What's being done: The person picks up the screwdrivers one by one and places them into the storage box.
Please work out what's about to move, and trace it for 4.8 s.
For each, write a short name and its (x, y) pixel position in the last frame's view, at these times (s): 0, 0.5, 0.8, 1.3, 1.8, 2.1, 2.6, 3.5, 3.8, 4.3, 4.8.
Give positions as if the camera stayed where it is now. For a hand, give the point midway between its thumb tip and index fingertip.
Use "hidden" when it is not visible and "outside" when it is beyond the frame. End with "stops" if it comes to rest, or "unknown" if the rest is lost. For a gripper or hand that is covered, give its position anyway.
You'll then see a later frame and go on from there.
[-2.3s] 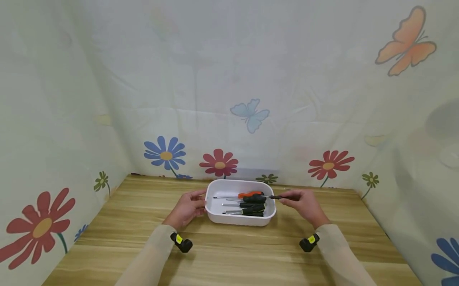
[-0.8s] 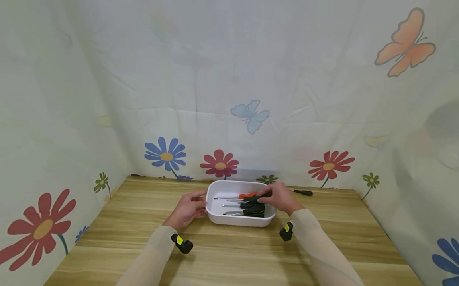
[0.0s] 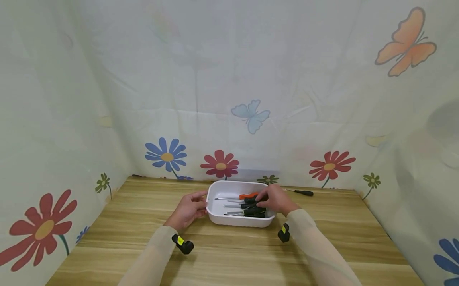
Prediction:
right hand: (252, 202) (252, 201) (254, 201) (257, 194) (270, 187) (282, 187) (293, 186) (296, 190) (297, 191) stops

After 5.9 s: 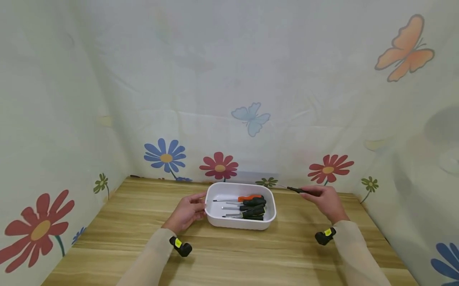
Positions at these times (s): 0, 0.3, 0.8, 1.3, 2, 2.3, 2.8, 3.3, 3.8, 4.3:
black-handled screwdriver: (293, 189) (288, 190) (281, 192) (274, 195) (263, 204) (257, 206) (252, 207) stops
right hand: (294, 190) (289, 191) (282, 193) (275, 196) (262, 204) (258, 206) (253, 208) (252, 210) stops

